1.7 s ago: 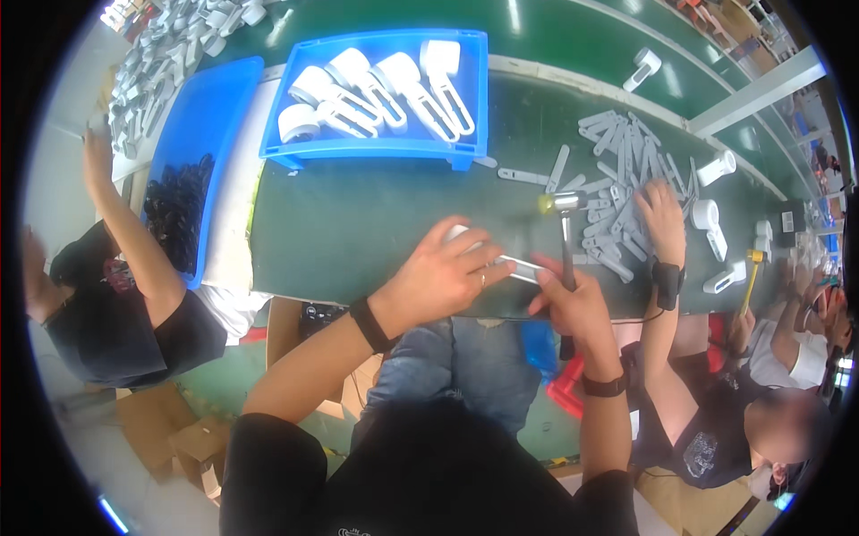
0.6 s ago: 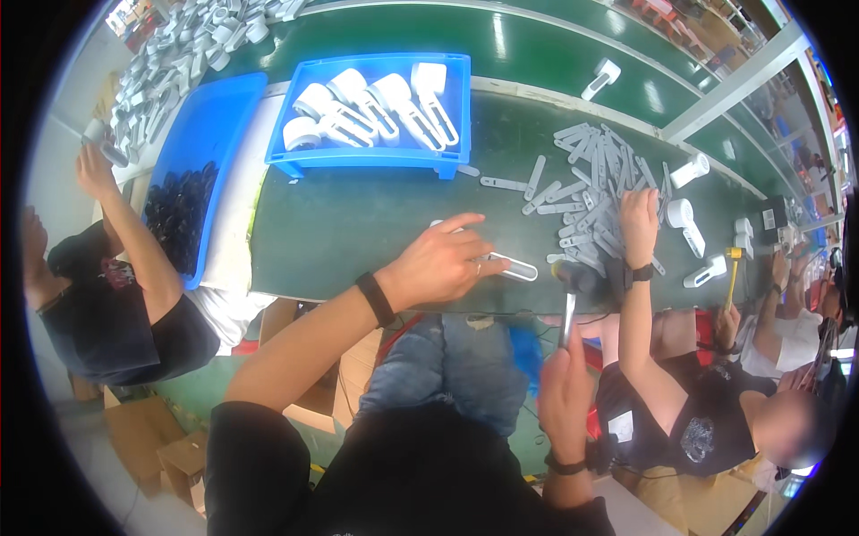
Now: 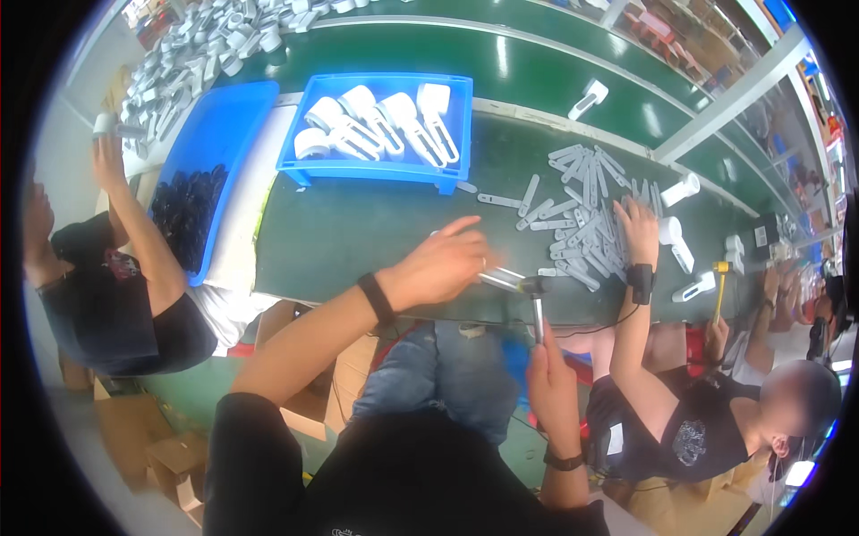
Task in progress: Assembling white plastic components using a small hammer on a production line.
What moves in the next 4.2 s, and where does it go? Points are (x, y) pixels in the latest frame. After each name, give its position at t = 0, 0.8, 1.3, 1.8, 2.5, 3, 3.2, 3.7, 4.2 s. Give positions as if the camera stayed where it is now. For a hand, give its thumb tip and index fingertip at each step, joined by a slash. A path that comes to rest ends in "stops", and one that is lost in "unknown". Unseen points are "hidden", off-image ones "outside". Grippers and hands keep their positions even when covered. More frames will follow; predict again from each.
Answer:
small mallet hammer: (538, 319) (555, 286) (545, 289) (508, 293) (508, 286) (541, 253) (551, 257) (537, 260) (549, 265)
white plastic housing: (483, 272) (510, 257) (504, 258) (502, 261) (490, 258) (258, 198) (251, 170) (251, 170) hidden
white plastic housing: (436, 121) (436, 121) (436, 121) (436, 121) (436, 121) (436, 121) (436, 121) (431, 129) (459, 244)
left hand: (481, 273)/(499, 268) (469, 280)/(486, 265) (470, 278)/(463, 230) (474, 283)/(432, 212) (467, 278)/(459, 231) (261, 226)/(238, 209) (316, 159)/(308, 134) (429, 132)/(439, 134) (452, 257)/(490, 237)
right hand: (537, 350)/(547, 318) (540, 336)/(563, 296) (532, 337)/(551, 295) (506, 339)/(521, 296) (516, 329)/(526, 289) (531, 284)/(533, 275) (533, 281)/(534, 279) stops

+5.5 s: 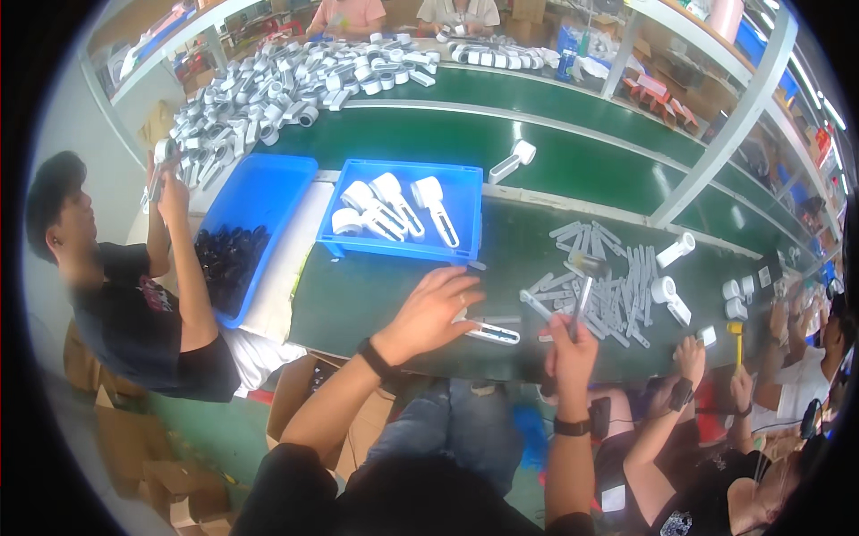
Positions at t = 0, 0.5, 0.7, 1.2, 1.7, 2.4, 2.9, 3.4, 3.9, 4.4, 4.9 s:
small mallet hammer: (581, 300) (518, 318) (513, 319) (528, 313) (535, 318) (554, 362) (562, 367) (556, 381) (545, 371) (539, 357) (493, 354)
white plastic housing: (472, 326) (465, 323) (475, 322) (481, 325) (488, 326) (486, 327) (463, 345) (451, 353) (503, 323) (498, 335) (495, 334)
gray plastic strip: (540, 308) (492, 332) (497, 334) (502, 336) (504, 333) (507, 336) hidden hidden hidden hidden hidden
left hand: (476, 324)/(482, 297) (469, 333)/(480, 306) (463, 338)/(488, 326) (469, 342)/(495, 331) (478, 336)/(500, 334) (476, 334)/(501, 332) (453, 354)/(471, 353) (431, 376)/(431, 353) (471, 339)/(481, 323) (465, 348)/(476, 331) (465, 350)/(452, 296)
right hand: (553, 322)/(550, 323) (510, 338)/(509, 335) (508, 336)/(514, 346) (510, 337)/(507, 334) (518, 335)/(517, 329) (535, 396)/(551, 363) (553, 397)/(558, 371) (551, 409)/(555, 385) (538, 404)/(549, 373) (515, 392)/(534, 360) (500, 395)/(517, 358)

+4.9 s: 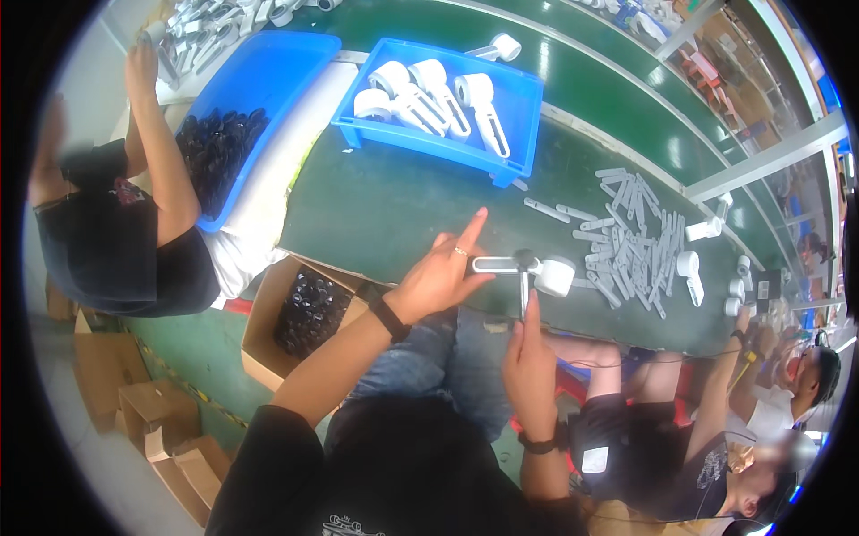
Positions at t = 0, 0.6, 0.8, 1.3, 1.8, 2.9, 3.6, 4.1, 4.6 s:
small mallet hammer: (523, 292) (504, 295) (521, 308) (566, 286) (562, 277) (587, 272) (564, 256) stops
white plastic housing: (529, 269) (531, 270) (527, 269) (514, 275) (520, 273) (529, 276) (505, 257) (508, 254) (522, 262)
gray plastic strip: (545, 209) (545, 209) (545, 209) (545, 209) (545, 209) (556, 264) (524, 267) (529, 263) (538, 269)
left hand: (486, 281)/(485, 216) (485, 280)/(467, 203) (491, 279)/(479, 209) (501, 292)/(507, 241) (497, 279)/(515, 222) (548, 252)/(549, 249) (508, 271)/(518, 243) (507, 269)/(522, 240) (510, 269)/(529, 265)
right hand: (526, 341)/(549, 301) (500, 337)/(519, 297) (507, 335)/(522, 312) (539, 307)/(548, 291) (551, 293)/(559, 274) (565, 283)/(572, 267) (546, 273)/(545, 270) stops

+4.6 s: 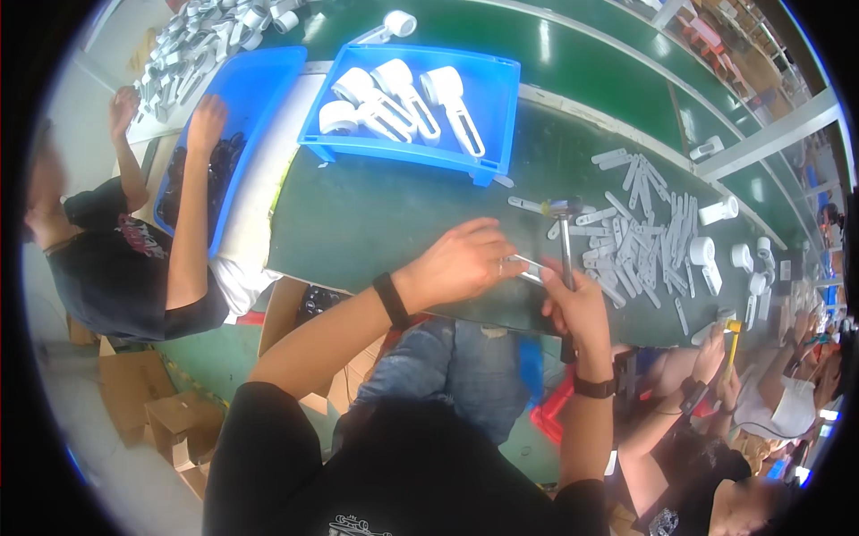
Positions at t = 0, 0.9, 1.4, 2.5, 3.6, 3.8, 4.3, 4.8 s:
small mallet hammer: (566, 249) (588, 311) (576, 315) (556, 302) (552, 306) (520, 299) (495, 298) (572, 261)
white plastic housing: (515, 263) (519, 260) (521, 263) (517, 262) (519, 261) (518, 261) (524, 259) (329, 229)
left hand: (501, 273)/(521, 267) (509, 268)/(529, 264) (516, 269)/(532, 264) (471, 281)/(487, 262) (472, 278)/(484, 239) (473, 277)/(463, 202) (475, 278)/(451, 195) (309, 271)/(301, 257)
right hand: (543, 274)/(545, 266) (578, 354)/(594, 318) (562, 353)/(582, 319) (547, 347)/(566, 309) (524, 357)/(552, 315) (513, 350)/(534, 309) (483, 346)/(502, 303) (563, 297)/(574, 269)

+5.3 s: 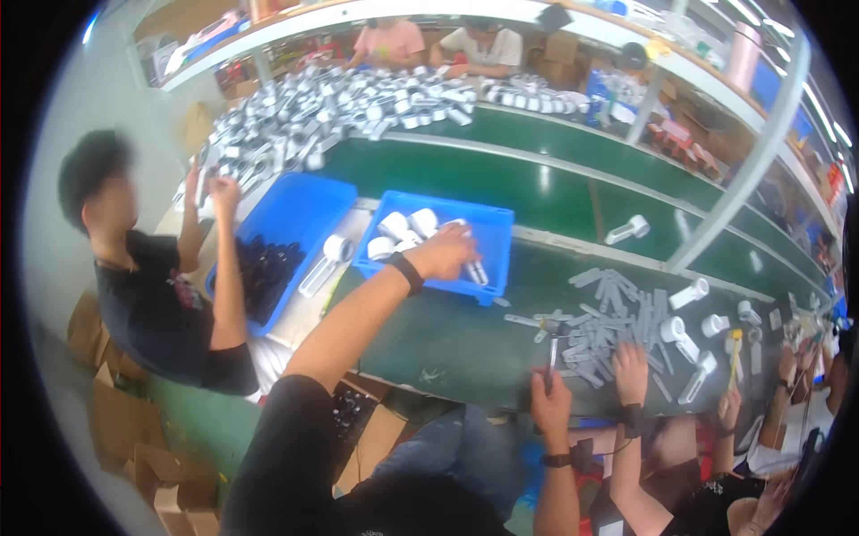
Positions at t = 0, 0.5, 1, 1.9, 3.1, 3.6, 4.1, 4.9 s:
small mallet hammer: (552, 356) (572, 366) (591, 365) (564, 392) (534, 342) (539, 343) (555, 356) (552, 389)
white plastic housing: (467, 252) (485, 295) (475, 352) (486, 352) (492, 351) (497, 348) stops
gray plastic strip: (523, 320) (523, 320) (530, 330) (522, 390) (506, 358) (510, 353) (514, 358) (516, 358)
left hand: (458, 268)/(474, 260) (481, 305)/(501, 285) (538, 347)/(530, 332) (473, 377)/(485, 342) (490, 359)/(503, 347) (481, 356)/(507, 355) (487, 357)/(508, 357) (492, 359)/(509, 358)
right hand: (536, 377)/(537, 371) (551, 376)/(546, 380) (570, 375)/(565, 379) (538, 403)/(534, 403) (523, 362)/(523, 357) (521, 360)/(520, 358) (535, 375)/(535, 367) (535, 415)/(550, 390)

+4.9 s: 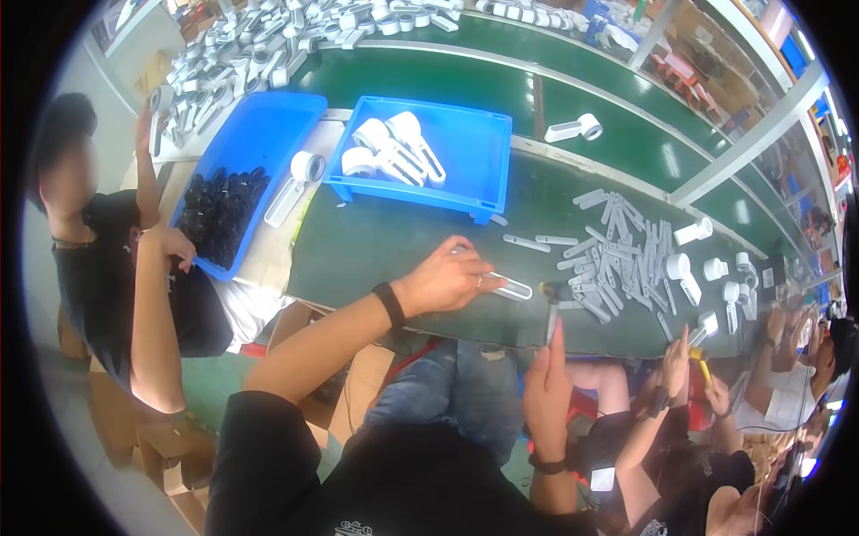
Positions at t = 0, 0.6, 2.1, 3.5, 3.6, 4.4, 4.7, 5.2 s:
small mallet hammer: (552, 322) (577, 346) (509, 325) (585, 290) (585, 292) (592, 330) (579, 301) (556, 297)
white plastic housing: (489, 275) (525, 289) (522, 291) (503, 294) (503, 294) (527, 302) (512, 298) (513, 299)
gray plastic strip: (526, 243) (526, 243) (526, 243) (524, 267) (523, 266) (544, 329) (531, 309) (532, 309)
left hand: (483, 287)/(501, 284) (484, 323)/(514, 310) (485, 312)/(461, 248) (518, 267)/(507, 249) (518, 269)/(507, 252) (520, 314)/(533, 291) (505, 308)/(521, 283) (509, 313)/(531, 290)
right hand: (533, 352)/(549, 322) (566, 383)/(581, 350) (511, 362)/(526, 326) (560, 305)/(564, 297) (561, 309)/(564, 301) (565, 341)/(562, 336) (556, 324)/(554, 318) (546, 320)/(541, 315)

